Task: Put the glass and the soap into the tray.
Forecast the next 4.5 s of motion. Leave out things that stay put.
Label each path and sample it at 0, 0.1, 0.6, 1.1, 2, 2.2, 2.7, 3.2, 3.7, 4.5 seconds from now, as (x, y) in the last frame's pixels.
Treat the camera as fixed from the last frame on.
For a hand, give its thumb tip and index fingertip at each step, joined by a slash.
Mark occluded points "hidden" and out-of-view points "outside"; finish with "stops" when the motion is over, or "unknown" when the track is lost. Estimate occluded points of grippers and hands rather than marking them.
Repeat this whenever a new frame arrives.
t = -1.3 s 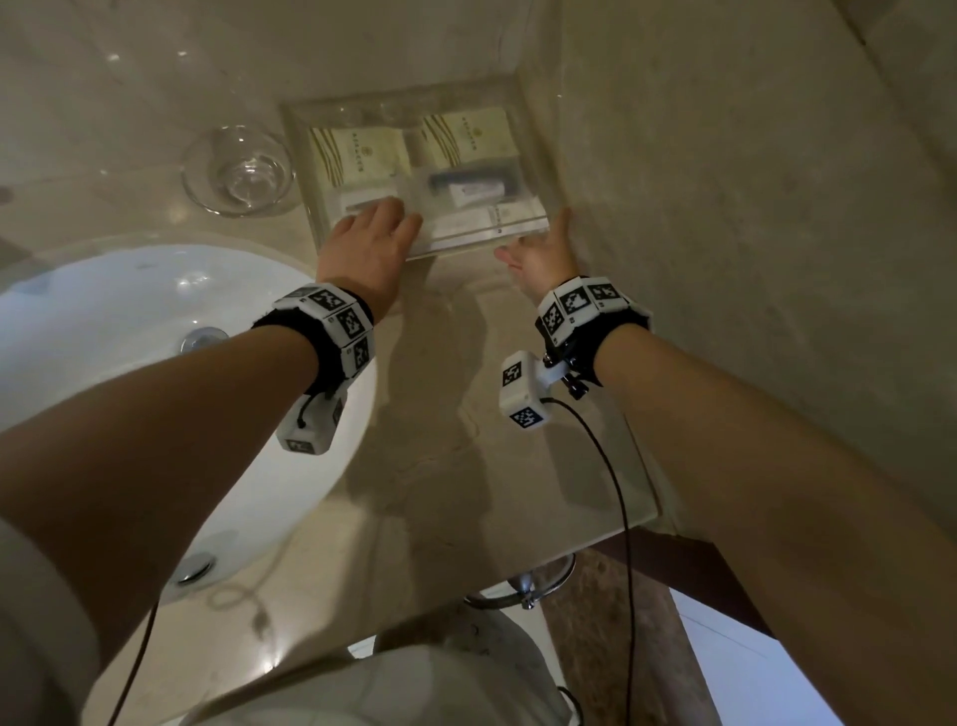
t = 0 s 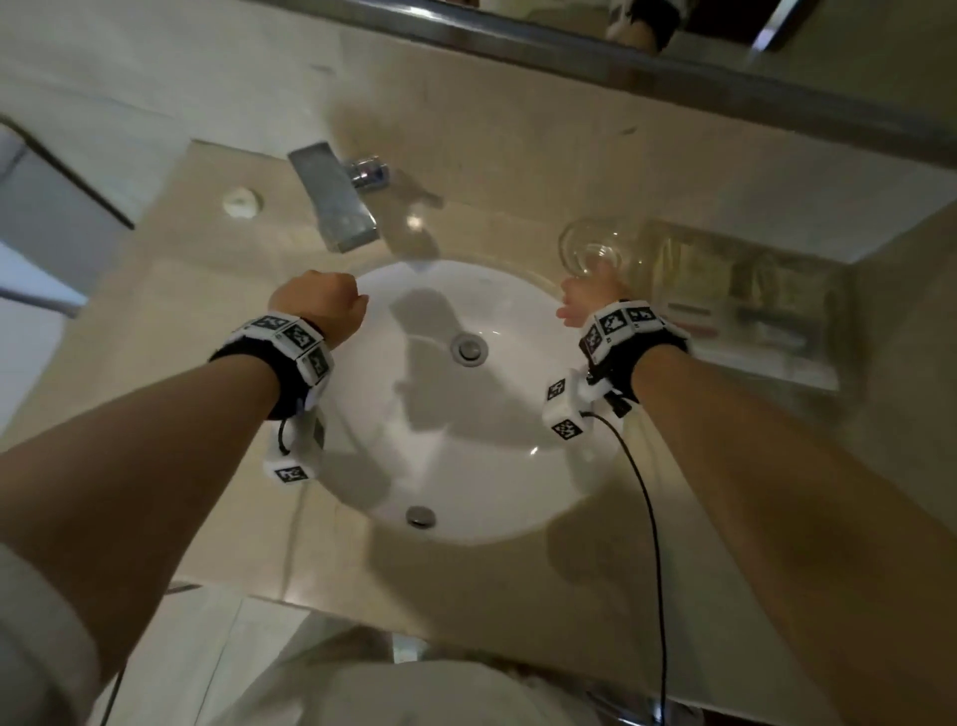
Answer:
clear glass dish: (598, 250) (598, 250) (594, 252) (556, 263) (491, 263) (481, 263) (461, 263) (448, 281) (567, 299) (764, 296)
small round white soap: (241, 202) (241, 202) (241, 202) (239, 198) (236, 192) (260, 210) (328, 260) (411, 323) (561, 299) (773, 302)
left hand: (361, 293)/(344, 303) (320, 288)/(309, 299) (253, 247)/(247, 241) (253, 228)/(242, 194) (252, 232)/(248, 201) (240, 223)/(237, 195) (267, 259)/(268, 238) (411, 328)/(416, 318) (563, 310)/(560, 272) (631, 277)/(626, 266)
right hand: (561, 282)/(577, 265) (554, 273)/(567, 272) (563, 264)/(564, 268) (530, 283)/(549, 291) (487, 288)/(488, 286) (477, 288)/(478, 287) (461, 290)/(462, 287) (463, 314)/(466, 304) (576, 330)/(592, 322) (770, 326)/(793, 330)

